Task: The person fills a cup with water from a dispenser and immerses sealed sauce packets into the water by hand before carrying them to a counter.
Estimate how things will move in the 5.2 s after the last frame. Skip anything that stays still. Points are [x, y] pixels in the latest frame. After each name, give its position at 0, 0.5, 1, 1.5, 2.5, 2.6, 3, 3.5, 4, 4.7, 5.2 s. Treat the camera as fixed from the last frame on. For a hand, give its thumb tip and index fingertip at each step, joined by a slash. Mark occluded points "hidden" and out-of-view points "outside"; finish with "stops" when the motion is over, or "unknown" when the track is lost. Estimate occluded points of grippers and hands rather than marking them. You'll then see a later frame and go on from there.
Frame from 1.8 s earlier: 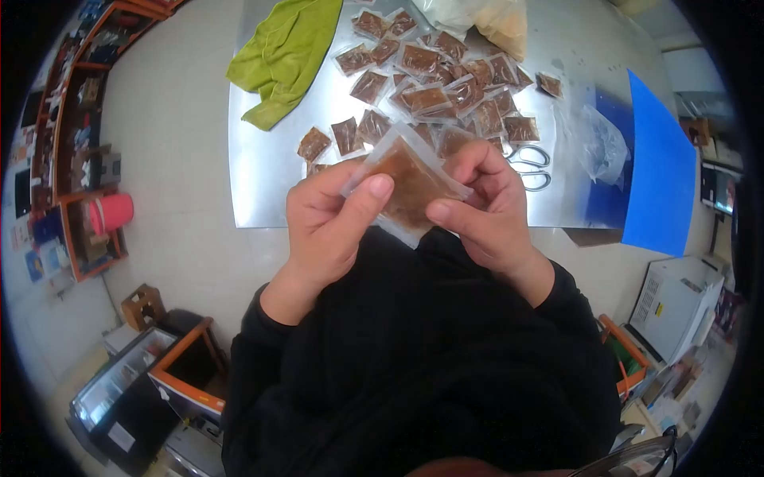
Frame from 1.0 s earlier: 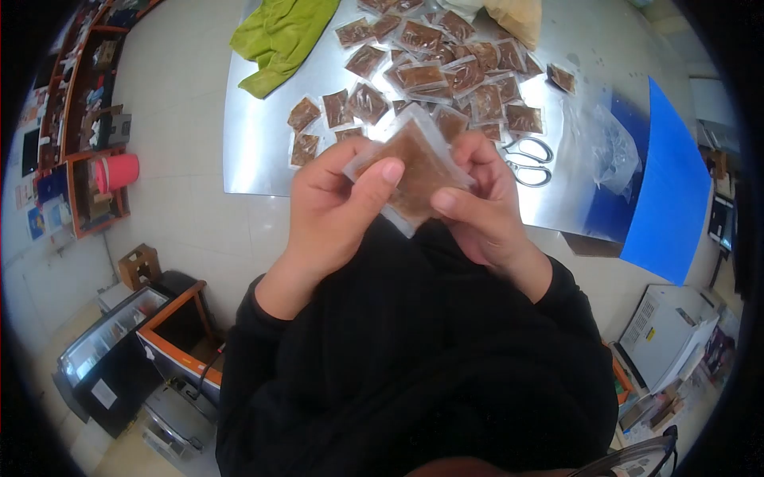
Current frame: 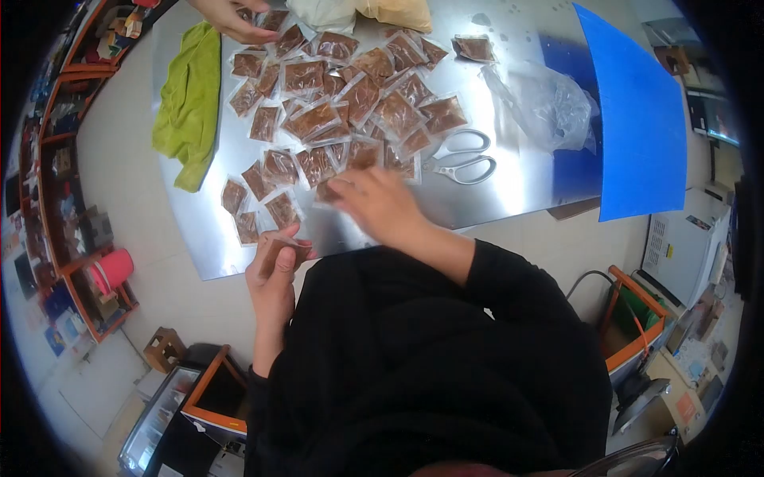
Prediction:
sealed brown sauce packet: [279, 250] [279, 247] [298, 186] [266, 226] hidden hidden hidden hidden hidden hidden hidden
sealed brown sauce packet: [443, 114] [442, 106] [453, 119] [359, 186] [134, 366] [125, 366] [131, 379] [106, 366] [112, 377] [104, 370] [100, 368]
left hand: [288, 245]/[291, 227] [290, 232]/[283, 237] [310, 174]/[295, 169] [244, 216]/[228, 195] [134, 375]/[132, 376] [126, 373]/[124, 374] [131, 382]/[130, 383] [103, 369]/[102, 365] [110, 381]/[110, 377] [101, 372]/[103, 371] [97, 369]/[98, 367]
right hand: [345, 208]/[340, 182] [432, 120]/[452, 111] [475, 118]/[473, 85] [370, 208]/[363, 156] [130, 369]/[128, 367] [122, 371]/[120, 368] [128, 382]/[128, 381] [104, 369]/[105, 368] [109, 378]/[110, 377] [84, 330]/[81, 325] [85, 338]/[85, 338]

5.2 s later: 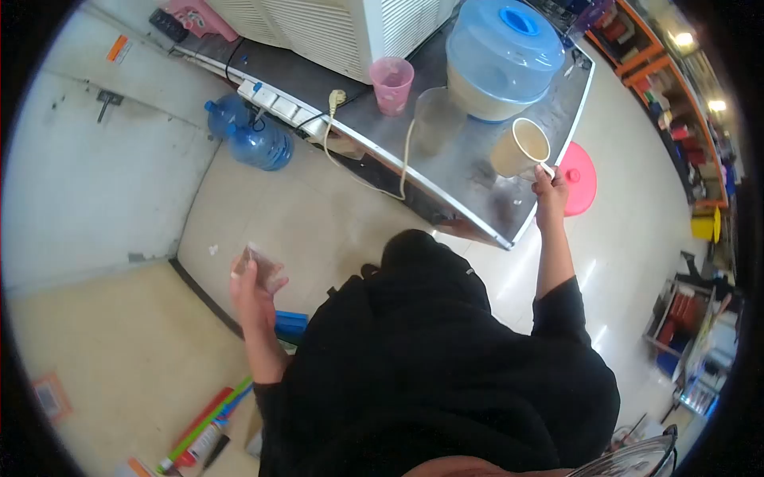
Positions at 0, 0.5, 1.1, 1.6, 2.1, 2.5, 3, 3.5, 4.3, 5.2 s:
sealed brown sauce packet: [263, 267] [221, 140] [205, 71] [195, 80] [174, 62] [168, 53] [166, 44] [187, 42] [187, 29] [187, 29]
cream mug: [521, 148] [503, 164] stops
pink plastic cup: [392, 85] [392, 85] [316, 91] [221, 90] [201, 73] [185, 61] [184, 52] [190, 41] [190, 27] [190, 26]
left hand: [250, 261]/[249, 249] [211, 132]/[220, 128] [202, 65]/[213, 58] [193, 89]/[192, 74] [175, 68]/[175, 53] [168, 56]/[167, 50] [162, 47]/[164, 44] [172, 51]/[172, 35] [191, 31]/[187, 23] [192, 30]/[186, 23]
right hand: [535, 166]/[539, 174] [401, 152]/[432, 139] [308, 85]/[335, 68] [205, 102]/[231, 81] [187, 88]/[207, 60] [175, 71]/[191, 48] [178, 62]/[188, 40] [177, 54]/[195, 35] [187, 49]/[202, 27] [107, 83]/[108, 75]

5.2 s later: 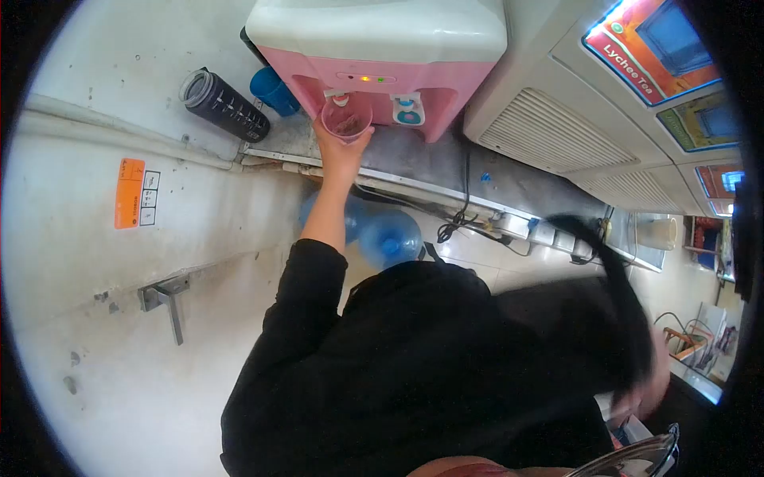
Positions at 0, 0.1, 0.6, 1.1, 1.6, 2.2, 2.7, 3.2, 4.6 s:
right hand: [600, 387]/[601, 380] [628, 458]/[615, 469] [522, 305]/[517, 295] [499, 342]/[498, 337] [494, 336]/[492, 330] [496, 335]/[494, 330] [503, 332]/[499, 326] [505, 333]/[502, 326] [499, 338]/[495, 331]

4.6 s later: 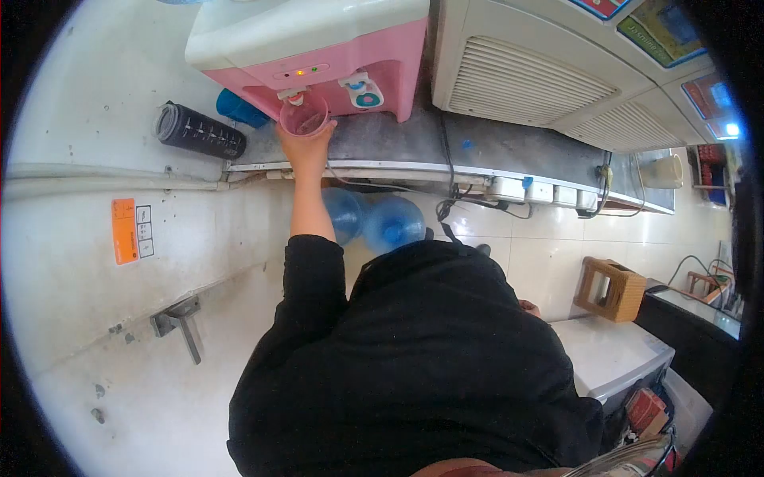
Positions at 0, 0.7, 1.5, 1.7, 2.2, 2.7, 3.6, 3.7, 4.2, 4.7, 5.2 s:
sealed brown sauce packet: [307, 120] [308, 120] [308, 121] [309, 125] [403, 169] [497, 186] [523, 215] [526, 218] [541, 237] [545, 241] [549, 246]
pink plastic cup: [303, 114] [304, 114] [304, 114] [306, 118] [405, 168] [502, 197] [531, 243] [531, 243] [539, 245] [534, 246] [533, 247]
left hand: [335, 121]/[294, 107] [335, 122]/[293, 104] [337, 122]/[296, 105] [337, 126]/[298, 112] [428, 189]/[396, 146] [501, 223]/[502, 162] [526, 255]/[553, 207] [527, 260]/[554, 210] [530, 266]/[557, 212] [528, 269]/[557, 218] [528, 271]/[559, 222]
right hand: [517, 308]/[512, 302] [508, 310]/[507, 304] [513, 307]/[512, 302] [514, 306]/[513, 302] [518, 290]/[517, 285] [555, 257]/[554, 248] [549, 259]/[547, 250] [543, 256]/[543, 246] [557, 264]/[558, 253] [540, 263]/[542, 259] [540, 258]/[543, 254]

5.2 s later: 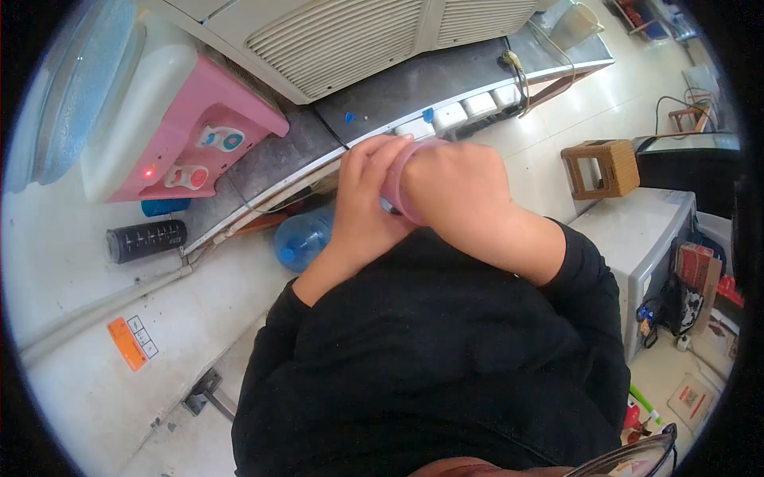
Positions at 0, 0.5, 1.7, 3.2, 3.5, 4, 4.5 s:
sealed brown sauce packet: [402, 171] [405, 173] [442, 149] [397, 188] [349, 152] [367, 102] [472, 108]
pink plastic cup: [407, 180] [409, 172] [414, 177] [409, 183] [349, 146] [367, 97] [473, 116]
left hand: [428, 206]/[411, 138] [421, 199]/[392, 131] [427, 204]/[396, 133] [421, 208]/[390, 140] [381, 171]/[331, 122] [396, 115]/[356, 86] [481, 140]/[459, 71]
right hand: [426, 186]/[425, 180] [430, 160]/[436, 142] [440, 162]/[440, 117] [447, 175]/[436, 169] [485, 154]/[486, 143] [515, 188]/[515, 183] [513, 137]/[507, 125]

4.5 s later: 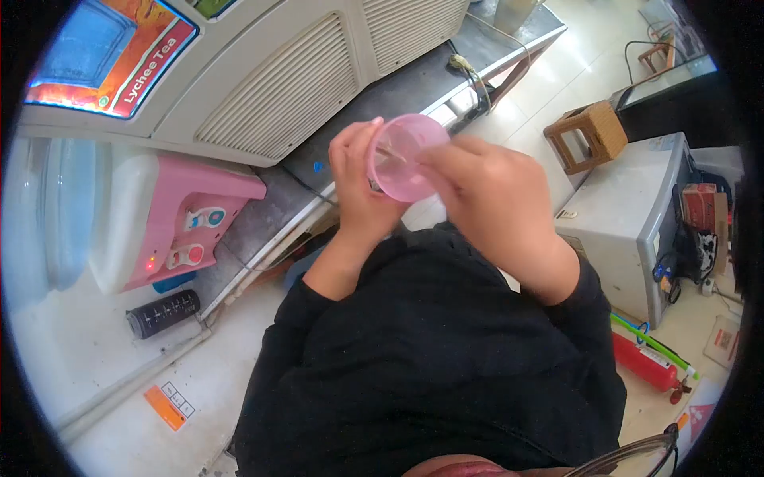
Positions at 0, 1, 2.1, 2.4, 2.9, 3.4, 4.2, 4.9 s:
pink plastic cup: [407, 157] [411, 180] [414, 182] [415, 185] [417, 184] [412, 183] [414, 191] [412, 197]
left hand: [425, 175]/[378, 120] [436, 207]/[414, 149] [443, 209]/[412, 149] [445, 212]/[412, 152] [452, 213]/[415, 150] [447, 208]/[415, 153] [449, 220]/[418, 159] [447, 225]/[419, 164]
right hand: [443, 173]/[434, 164] [425, 188]/[430, 185] [440, 187]/[447, 180] [447, 184]/[453, 177] [444, 184]/[454, 177] [435, 193]/[440, 182] [431, 199]/[436, 193] [429, 211]/[437, 200]

